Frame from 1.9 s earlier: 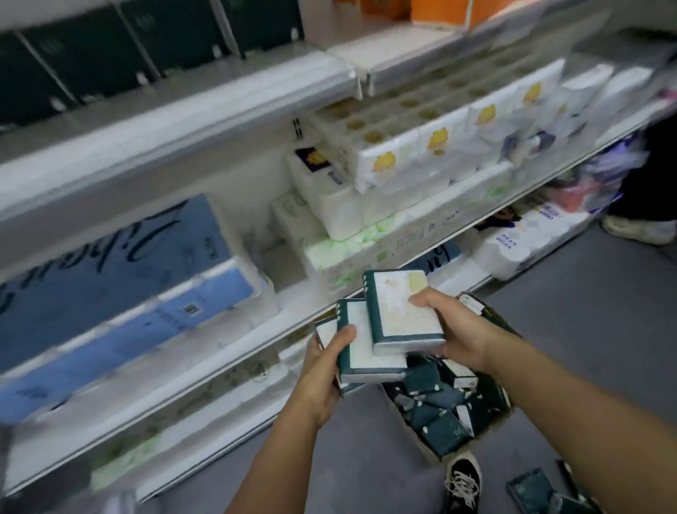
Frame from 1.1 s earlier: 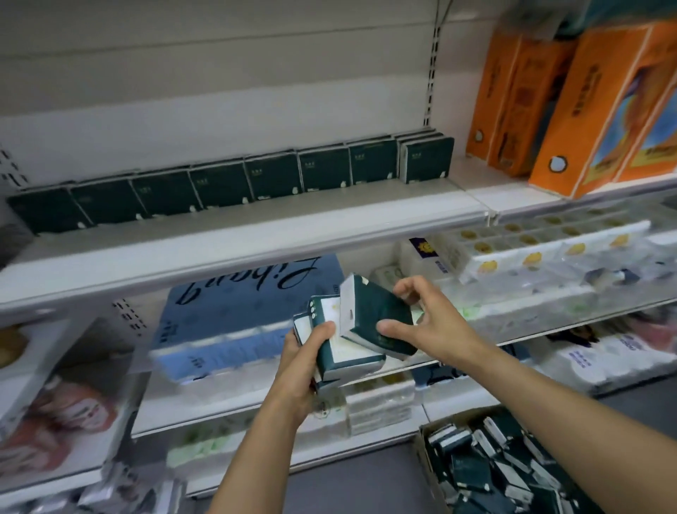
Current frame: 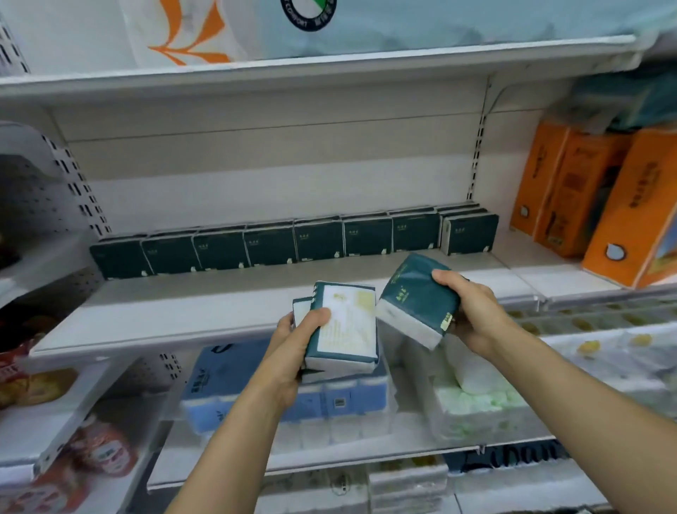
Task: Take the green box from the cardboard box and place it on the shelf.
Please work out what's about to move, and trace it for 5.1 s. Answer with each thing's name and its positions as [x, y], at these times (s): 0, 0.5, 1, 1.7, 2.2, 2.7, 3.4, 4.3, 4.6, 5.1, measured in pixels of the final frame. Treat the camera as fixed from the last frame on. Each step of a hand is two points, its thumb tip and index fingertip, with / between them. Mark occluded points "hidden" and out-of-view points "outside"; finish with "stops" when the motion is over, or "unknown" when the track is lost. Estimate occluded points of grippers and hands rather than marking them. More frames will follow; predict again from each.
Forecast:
green tissue pack: [419, 300] [423, 259] [419, 249] [418, 238] [422, 233] stops
green tissue pack: [344, 326] [352, 264] [354, 255] [345, 255] [351, 250] [351, 244] [345, 249] [356, 263] [356, 254] [364, 247]
green tissue pack: [304, 316] [324, 256] [331, 246] [322, 247] [328, 253] [325, 255] [285, 261] [292, 256] [288, 255] [286, 255]
left hand: [331, 310]/[320, 310] [341, 250]/[327, 255] [346, 242]/[333, 249] [336, 242]/[326, 250] [346, 238]/[330, 246] [318, 242]/[313, 249] [276, 248]/[274, 254] [283, 243]/[280, 249] [280, 243]/[278, 250] [277, 244]/[276, 249]
right hand: [430, 274]/[430, 279] [431, 265]/[441, 244] [420, 251]/[414, 227] [424, 236]/[417, 218] [383, 234]/[372, 220] [346, 259]/[351, 236] [352, 247]/[348, 221] [359, 270]/[353, 236] [369, 260]/[357, 233] [375, 248]/[367, 225]

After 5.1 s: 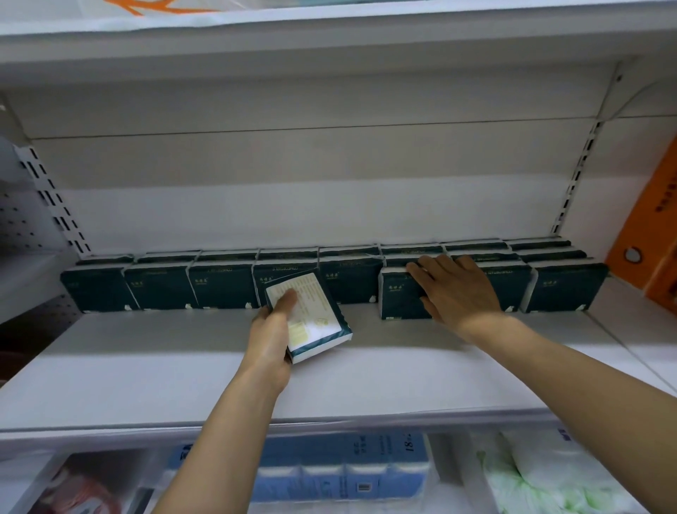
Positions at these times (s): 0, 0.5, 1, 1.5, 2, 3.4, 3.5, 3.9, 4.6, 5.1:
green tissue pack: [308, 315] [316, 316] [331, 285] [321, 308] [348, 295] [352, 292] [351, 293] [351, 293] hidden hidden
left hand: [296, 293]/[294, 295] [303, 296]/[300, 297] [268, 286]/[288, 299] [313, 312]/[290, 283] [338, 303]/[313, 283] [338, 287]/[310, 272] [339, 286]/[316, 274] [406, 313]/[400, 299] outside outside
right hand: [428, 299]/[417, 266] [410, 304]/[403, 256] [349, 298]/[355, 277] [347, 313]/[339, 294] [423, 296]/[417, 257] [437, 319]/[429, 274] [437, 321]/[431, 276] [511, 369]/[497, 333] outside outside

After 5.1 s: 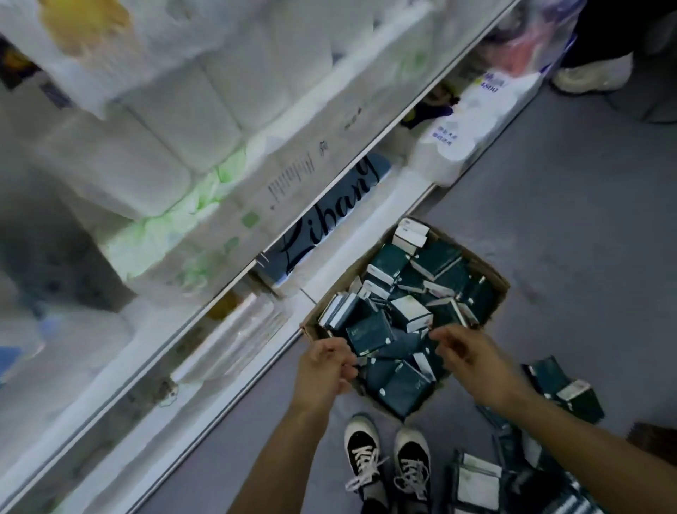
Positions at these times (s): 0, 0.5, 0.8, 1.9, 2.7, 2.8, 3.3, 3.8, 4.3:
green tissue pack: [410, 313] [410, 313] [410, 313] [407, 309] [405, 312] [406, 312] [360, 328] outside hidden
green tissue pack: [404, 388] [404, 388] [401, 389] [379, 343] [351, 334] [341, 327] [296, 342] outside hidden
green tissue pack: [370, 333] [370, 333] [379, 328] [360, 327] [324, 323] [311, 318] [247, 339] outside hidden
left hand: [345, 351]/[350, 348] [363, 341]/[360, 335] [377, 336]/[366, 307] [382, 338]/[355, 319] [354, 327]/[332, 320] [344, 322]/[317, 315] [297, 337]/[260, 327] outside unknown
right hand: [443, 348]/[430, 343] [417, 378]/[412, 367] [407, 375]/[405, 354] [407, 323]/[417, 306] [422, 302]/[414, 310] [427, 298]/[415, 307] [385, 276]/[369, 317] outside/[173, 495] unknown

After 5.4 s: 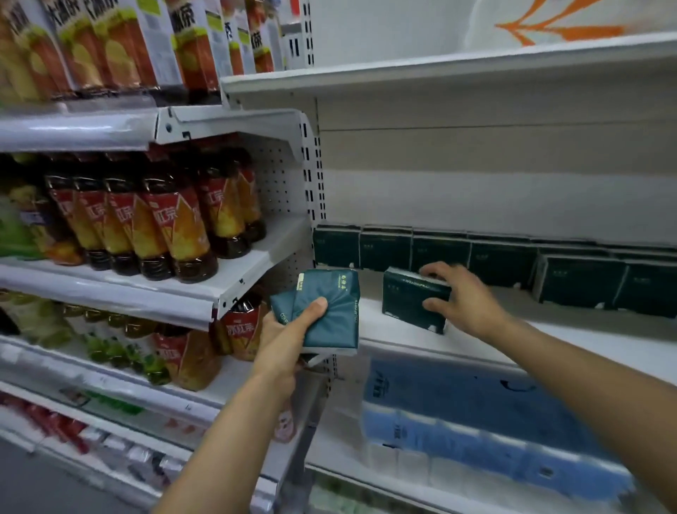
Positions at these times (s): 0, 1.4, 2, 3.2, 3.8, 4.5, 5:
green tissue pack: [416, 300] [327, 248] stops
green tissue pack: [328, 309] [301, 279] [324, 270] [379, 260] [377, 257] stops
green tissue pack: [284, 307] [267, 273] [287, 264] [318, 275] [318, 275] [362, 271] [435, 268]
left hand: [332, 304]/[314, 299] [298, 270]/[292, 274] [312, 255]/[304, 264] [312, 265]/[308, 271] [312, 262]/[309, 269] [361, 258]/[360, 258] [375, 256]/[376, 252]
right hand: [424, 301]/[420, 271] [346, 264]/[341, 235] [321, 262]/[336, 262] [370, 269]/[374, 236] [369, 265]/[372, 230] [352, 245]/[369, 262] [448, 274]/[466, 257]

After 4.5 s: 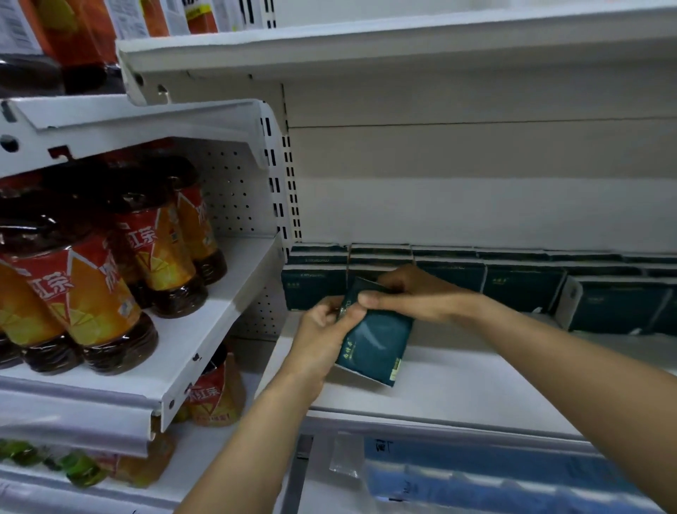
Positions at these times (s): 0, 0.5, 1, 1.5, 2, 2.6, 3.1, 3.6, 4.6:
green tissue pack: [373, 334] [455, 311] [452, 297] stops
left hand: [363, 305]/[359, 300] [378, 295]/[375, 286] [379, 292]/[368, 283] [389, 296]/[378, 289] [558, 342]/[565, 341] outside outside outside outside
right hand: [356, 296]/[376, 311] [470, 311]/[482, 283] [469, 298]/[486, 285] [470, 301]/[498, 287] [646, 379]/[666, 368] outside outside outside outside

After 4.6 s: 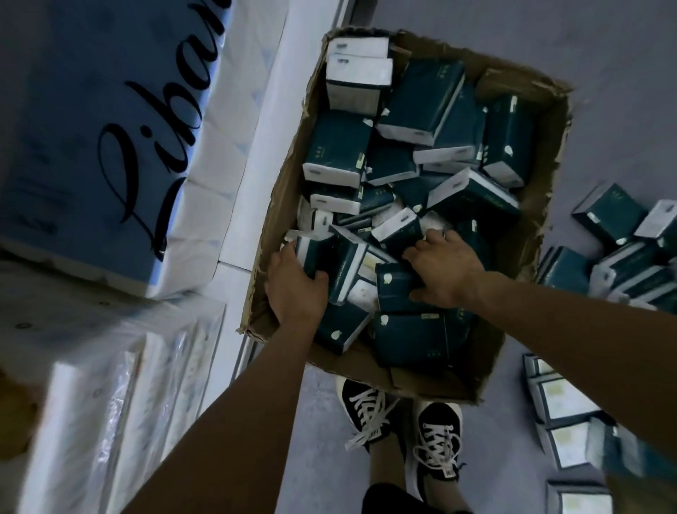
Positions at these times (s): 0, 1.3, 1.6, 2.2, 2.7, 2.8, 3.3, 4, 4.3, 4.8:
green tissue pack: [404, 287] [418, 332] [466, 273] hidden hidden hidden hidden hidden hidden hidden
stack of green tissue packs: [312, 256] [324, 282] [322, 288] [310, 427] hidden hidden hidden hidden hidden hidden
left hand: [320, 270]/[296, 246] [330, 274]/[306, 267] [336, 275]/[285, 269] unknown
right hand: [407, 291]/[405, 251] [415, 332]/[430, 310] [465, 263]/[490, 221] unknown

